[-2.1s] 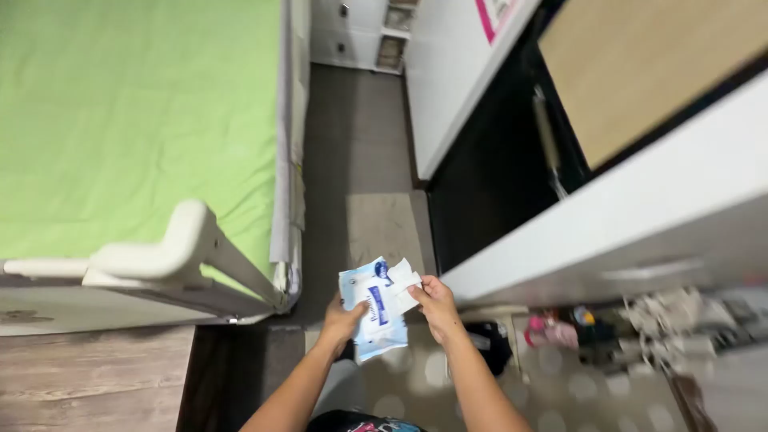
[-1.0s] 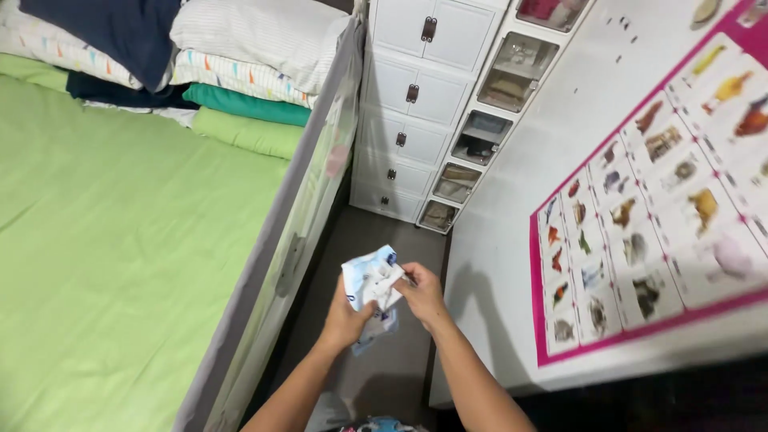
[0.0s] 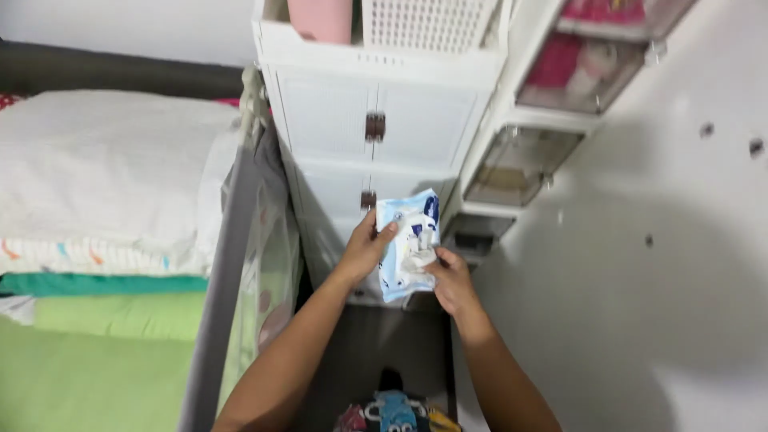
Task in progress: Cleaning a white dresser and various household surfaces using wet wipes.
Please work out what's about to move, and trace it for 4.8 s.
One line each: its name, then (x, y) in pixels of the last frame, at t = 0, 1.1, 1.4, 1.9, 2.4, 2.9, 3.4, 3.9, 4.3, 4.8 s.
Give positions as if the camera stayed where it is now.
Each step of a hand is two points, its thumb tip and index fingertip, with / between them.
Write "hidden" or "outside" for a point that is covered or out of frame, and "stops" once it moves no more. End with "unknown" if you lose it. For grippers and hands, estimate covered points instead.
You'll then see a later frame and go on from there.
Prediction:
blue and white wet wipes pack: (407, 244) (310, 93) (333, 94) hidden hidden hidden hidden hidden hidden hidden
white wet wipe: (419, 258) (319, 114) (360, 126) (392, 63) outside outside hidden hidden hidden hidden
white ribbed dresser door: (326, 118) (280, 110) (306, 81) outside stops
left hand: (396, 230)/(388, 210) (271, 163)/(277, 174) (334, 153)/(330, 152) (383, 83)/(384, 67) outside outside outside outside outside outside
right hand: (422, 263)/(421, 253) (331, 122)/(328, 115) (374, 134)/(373, 122) (403, 92)/(402, 82) (425, 74)/(428, 66) (418, 87)/(420, 77) (417, 85)/(420, 75) (420, 87)/(423, 77) stops

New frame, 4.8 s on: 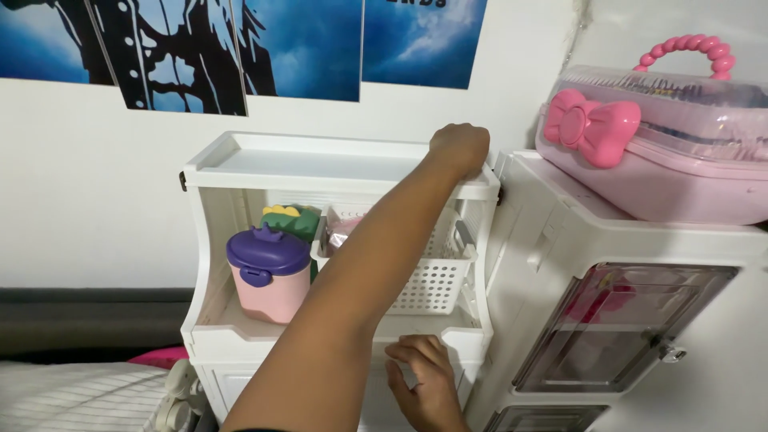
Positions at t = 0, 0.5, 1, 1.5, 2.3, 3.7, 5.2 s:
white wet wipe: hidden hidden (240, 141) hidden hidden (370, 247) hidden
left hand: (466, 161)/(471, 154) (419, 130)/(419, 131) (226, 139)/(233, 136) (309, 145)/(283, 142) (466, 137)/(472, 134) (350, 240)/(364, 203) (570, 161)/(555, 171)
right hand: (388, 364)/(391, 352) (393, 371)/(394, 361) (388, 367)/(387, 361) (387, 363)/(387, 356) (382, 375)/(383, 371) (402, 324)/(424, 277) (579, 317)/(603, 288)

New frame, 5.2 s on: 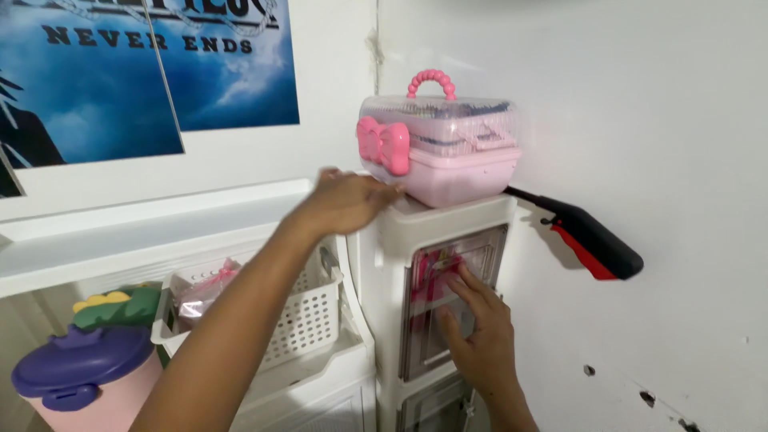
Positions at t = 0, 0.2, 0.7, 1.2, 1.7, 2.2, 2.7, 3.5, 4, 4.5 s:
white wet wipe: hidden hidden (451, 205) (497, 194) (372, 254) (361, 265) (380, 254) (410, 327) (457, 297) (490, 227)
left hand: (401, 191)/(395, 200) (419, 202)/(406, 206) (450, 257)/(459, 230) (495, 239)/(496, 208) (377, 284)/(383, 265) (365, 289)/(365, 264) (377, 274)/(383, 254) (405, 353)/(405, 333) (446, 354)/(460, 310) (502, 305)/(500, 244)
right hand: (445, 312)/(454, 283) (444, 312)/(451, 284) (445, 316)/(450, 285) (475, 315)/(469, 293) (466, 326)/(461, 304) (454, 332)/(453, 310) (452, 336)/(452, 313) (444, 345)/(445, 319) (514, 342)/(494, 310) (551, 388)/(520, 362)

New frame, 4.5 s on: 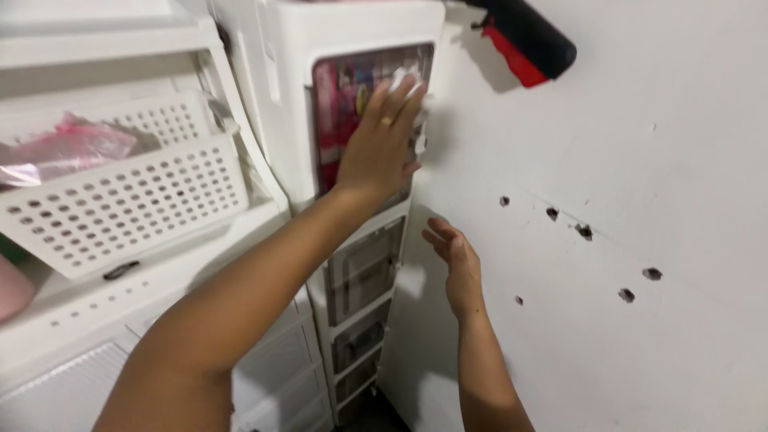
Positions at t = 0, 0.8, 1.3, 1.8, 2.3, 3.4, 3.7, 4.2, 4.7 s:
white wet wipe: (406, 83) (298, 254) (289, 261) (128, 329) (22, 335) (190, 285) (244, 263) (293, 235) (266, 240)
white ribbed dresser door: (264, 324) (264, 324) (264, 324) (264, 324) (264, 324) (264, 324) (264, 324) (213, 321) (219, 319)
left hand: (418, 169)/(416, 103) (279, 286)/(299, 260) (298, 305)/(279, 260) (166, 371)/(115, 343) (108, 354)/(27, 348) (223, 301)/(187, 283) (256, 290)/(238, 262) (295, 259)/(290, 243) (272, 268)/(266, 243)
right hand: (459, 238)/(437, 223) (431, 259)/(409, 253) (356, 276)/(347, 271) (253, 337)/(248, 320) (229, 364)/(222, 348) (286, 303)/(279, 298) (284, 296)/(277, 296) (314, 274)/(307, 289) (293, 293)/(279, 302)

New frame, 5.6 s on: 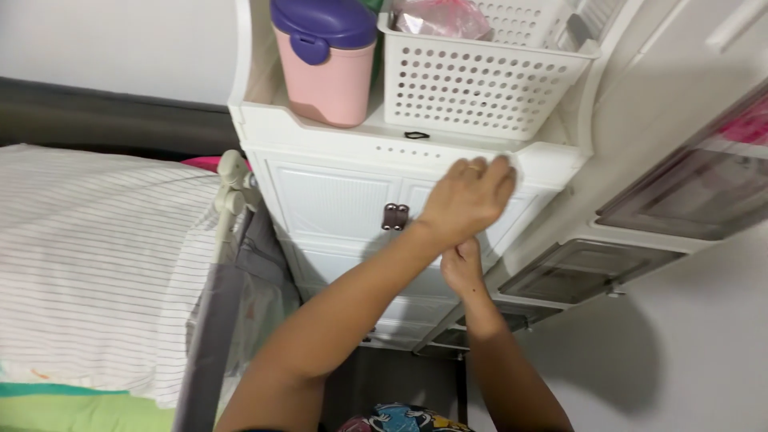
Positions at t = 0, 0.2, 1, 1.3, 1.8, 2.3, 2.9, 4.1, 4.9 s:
white wet wipe: (510, 164) (558, 175) (574, 176) (565, 172) (522, 164) (537, 168) (510, 166) (318, 145) (356, 195)
white ribbed dresser door: (422, 204) (464, 223) (477, 230) (470, 230) (516, 219) (450, 226) (433, 209) (479, 228) (479, 228)
left hand: (498, 192)/(504, 170) (552, 198)/(545, 198) (557, 200)/(558, 194) (550, 197)/(551, 191) (507, 188)/(512, 172) (525, 194)/(524, 187) (498, 192)/(499, 181) (312, 163)/(315, 151) (352, 208)/(361, 203)
right hand: (439, 230)/(431, 229) (460, 236)/(459, 221) (493, 241)/(492, 226) (477, 242)/(480, 227) (448, 237)/(440, 237) (438, 231)/(430, 223) (426, 239)/(427, 221) (392, 235)/(384, 236) (373, 274)/(379, 253)

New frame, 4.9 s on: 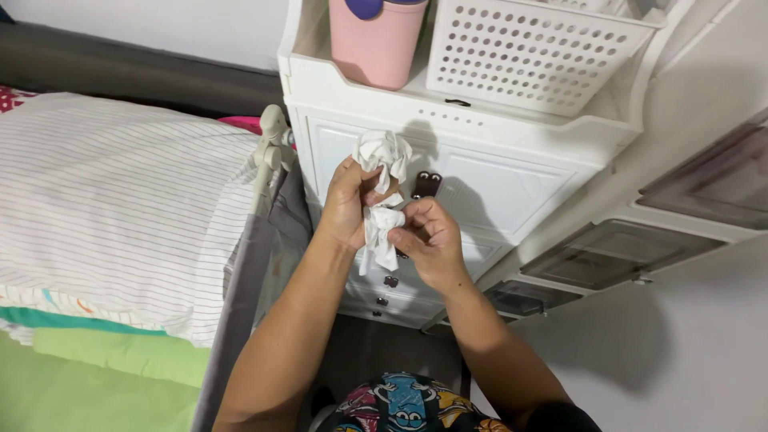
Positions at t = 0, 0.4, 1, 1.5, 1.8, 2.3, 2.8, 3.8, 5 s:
white wet wipe: (383, 154) (424, 184) (411, 193) (411, 192) (392, 194) (346, 200) (348, 199) (330, 217) (357, 226)
white wet wipe: (382, 235) (448, 219) (568, 146) (548, 136) (568, 140) (425, 111) (574, 155) (548, 150) (542, 165)
left hand: (378, 166)/(387, 162) (419, 186)/(429, 186) (405, 190)/(415, 188) (403, 193)/(414, 189) (384, 195)/(393, 190) (343, 199)/(352, 195) (338, 200)/(346, 195) (323, 216)/(328, 214) (338, 232)/(350, 229)
right hand: (393, 233)/(400, 215) (457, 215)/(468, 208) (544, 163)/(548, 151) (527, 159)/(527, 146) (546, 160)/(549, 148) (412, 136)/(409, 127) (563, 167)/(565, 155) (524, 167)/(521, 156) (532, 179)/(532, 168)

